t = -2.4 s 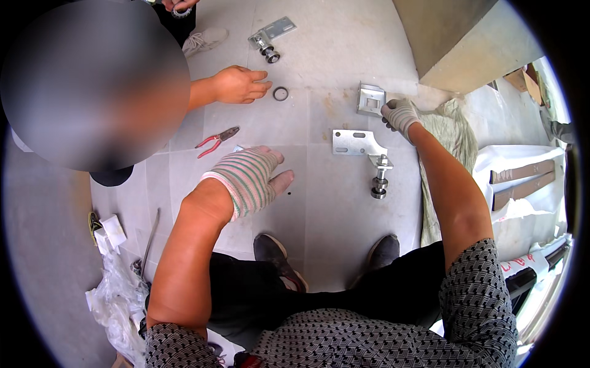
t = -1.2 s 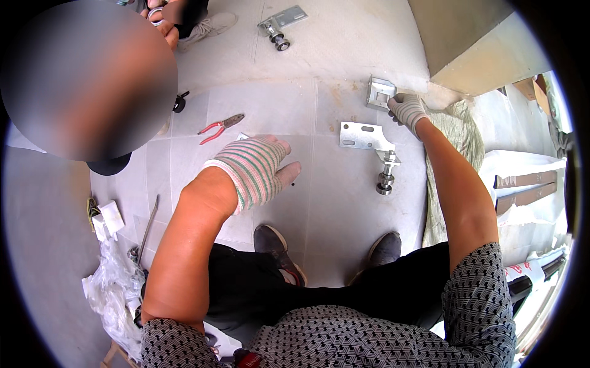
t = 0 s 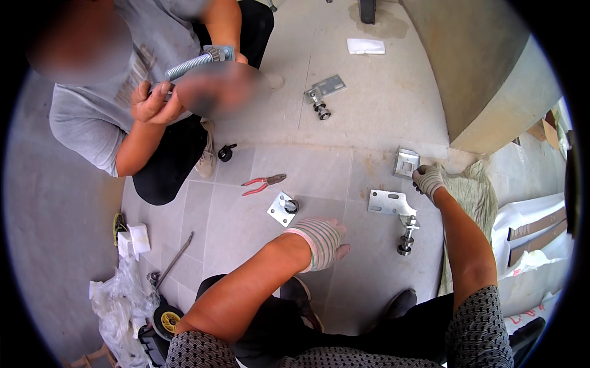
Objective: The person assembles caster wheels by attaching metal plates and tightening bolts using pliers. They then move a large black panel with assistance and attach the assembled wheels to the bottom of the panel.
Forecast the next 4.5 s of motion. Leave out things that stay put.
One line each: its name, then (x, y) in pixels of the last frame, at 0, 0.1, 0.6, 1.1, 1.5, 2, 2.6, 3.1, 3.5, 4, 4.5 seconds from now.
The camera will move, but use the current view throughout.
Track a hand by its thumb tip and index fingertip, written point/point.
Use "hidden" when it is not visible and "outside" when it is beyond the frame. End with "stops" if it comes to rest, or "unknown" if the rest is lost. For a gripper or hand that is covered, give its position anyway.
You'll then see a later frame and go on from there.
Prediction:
left hand: (346, 247)/(329, 239) (346, 248)/(330, 240) (346, 248)/(330, 239) (346, 248)/(330, 240) (345, 249)/(331, 240) (346, 248)/(330, 240) (346, 248)/(331, 240) (346, 250)/(330, 242) (354, 304)/(344, 292) (346, 320)/(342, 307) (349, 310)/(344, 297)

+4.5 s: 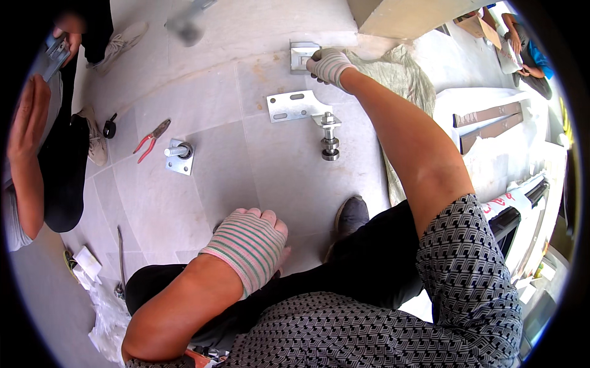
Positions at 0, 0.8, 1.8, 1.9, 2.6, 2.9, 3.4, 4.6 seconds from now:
steel bracket with two bearing rollers: (316, 115) (315, 115) (299, 109) (271, 101) (169, 44) (141, 32) (113, 59) (157, 50)
left hand: (283, 250)/(272, 236) (277, 237)/(263, 222) (238, 195)/(227, 176) (206, 177)/(194, 161) (118, 104)/(129, 88) (38, 105)/(75, 55) (35, 116)/(53, 67) (54, 83)/(121, 53)
right hand: (307, 61)/(310, 69) (314, 127)/(328, 116) (307, 126)/(310, 121) (275, 114)/(285, 113) (171, 30)/(175, 60) (141, 5)/(143, 51) (118, 31)/(132, 70) (149, 9)/(137, 69)

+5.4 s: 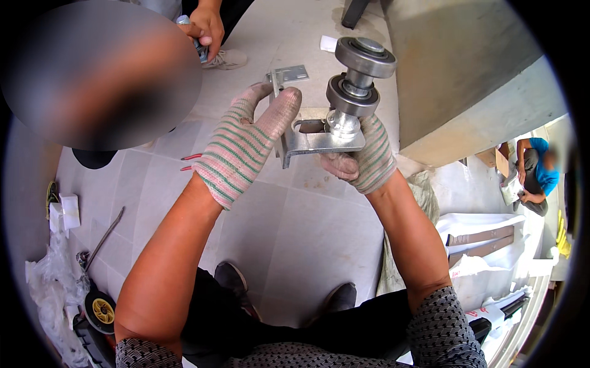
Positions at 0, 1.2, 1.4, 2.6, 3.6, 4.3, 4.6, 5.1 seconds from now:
steel bracket with two bearing rollers: (339, 115) (311, 143) (313, 145) (309, 153) (309, 154) (312, 159) (306, 162) (304, 161)
left hand: (300, 95)/(273, 90) (294, 106)/(298, 128) (303, 110)/(304, 127) (310, 121)/(294, 139) (309, 138)/(298, 136) (306, 134)/(300, 138) (302, 135)/(298, 139) (301, 136)/(302, 133)
right hand: (353, 92)/(312, 106) (318, 112)/(294, 145) (321, 120)/(303, 146) (340, 120)/(301, 129) (336, 126)/(300, 131) (335, 134)/(300, 139) (327, 143)/(289, 142) (327, 132)/(293, 139)

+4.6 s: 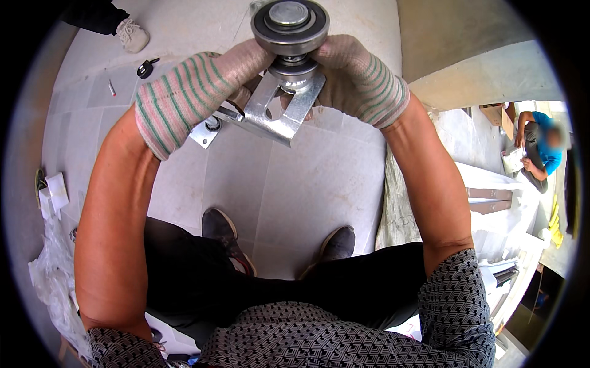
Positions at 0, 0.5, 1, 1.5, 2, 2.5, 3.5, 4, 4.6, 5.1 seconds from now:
steel bracket with two bearing rollers: (289, 77) (287, 75) (281, 81) (283, 90) (276, 96) (275, 109) (291, 88) (301, 87) (289, 124) (286, 127)
left hand: (278, 33)/(280, 53) (274, 33)/(286, 45) (269, 37)/(275, 70) (268, 50)/(267, 87) (263, 67)/(259, 99) (259, 91)/(259, 113) (292, 106)/(267, 108) (299, 113)/(269, 118) (271, 84)/(265, 141) (277, 93)/(266, 153)
right hand: (316, 45)/(267, 56) (317, 31)/(273, 52) (309, 31)/(267, 51) (319, 53)/(265, 63) (312, 54)/(260, 66) (310, 74)/(255, 80) (319, 14)/(273, 33) (336, 25)/(275, 39) (272, 97)/(262, 98) (271, 106)/(265, 104)

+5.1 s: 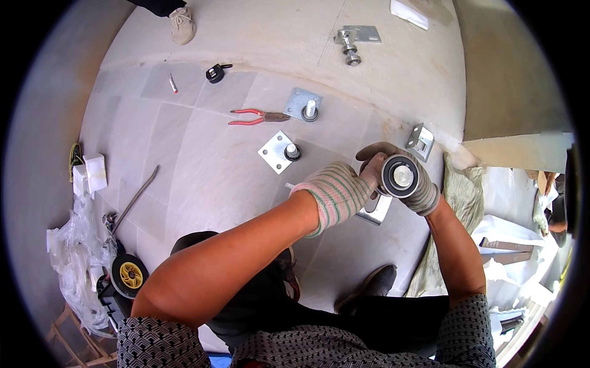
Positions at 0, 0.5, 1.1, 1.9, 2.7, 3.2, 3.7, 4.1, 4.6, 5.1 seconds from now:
steel bracket with two bearing rollers: (383, 188) (389, 155) (323, 97) (208, 69) (187, 94) (201, 84) (220, 74) (239, 68) (257, 74) (261, 68)
red-handled pliers: (262, 117) (262, 117) (262, 117) (262, 115) (282, 126) (289, 108) (303, 75) (317, 46) (331, 54) (338, 49)
left hand: (386, 159)/(357, 202) (384, 136)/(360, 178) (331, 108)/(331, 115) (224, 78)/(215, 74) (202, 109)/(194, 108) (213, 110)/(203, 103) (246, 104)/(236, 94) (265, 106)/(253, 90) (278, 123)/(246, 94) (269, 113)/(243, 96)
right hand: (379, 169)/(364, 158) (406, 142)/(387, 134) (344, 102)/(352, 90) (261, 114)/(263, 115) (253, 129)/(265, 128) (261, 129)/(263, 113) (304, 99)/(307, 62) (360, 66)/(316, 21) (372, 79)/(331, 31) (366, 83)/(350, 49)

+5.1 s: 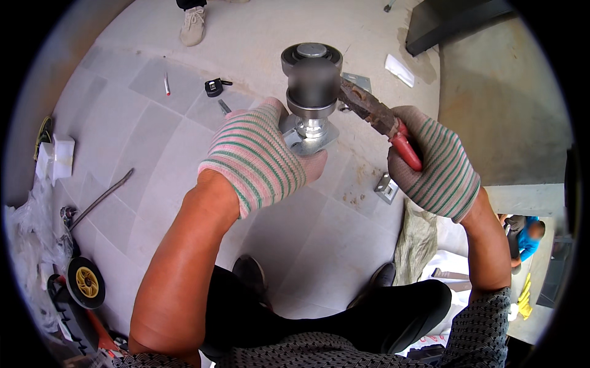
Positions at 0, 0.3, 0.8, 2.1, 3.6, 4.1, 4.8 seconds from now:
steel bracket with two bearing rollers: (309, 110) (313, 112) (320, 118) (221, 208) (211, 225) (209, 228) (210, 234)
red-handled pliers: (384, 121) (391, 130) (397, 137) (264, 221) (240, 246) (235, 252) (241, 260)
left hand: (311, 155)/(278, 129) (308, 157)/(274, 125) (305, 157)/(278, 125) (232, 217)/(220, 203) (227, 229)/(212, 211) (230, 234)/(213, 214) (226, 237)/(214, 221)
right hand: (398, 154)/(392, 124) (412, 162)/(403, 137) (418, 168)/(407, 129) (261, 238)/(271, 229) (244, 254)/(251, 244) (242, 255)/(251, 251) (247, 266)/(254, 254)

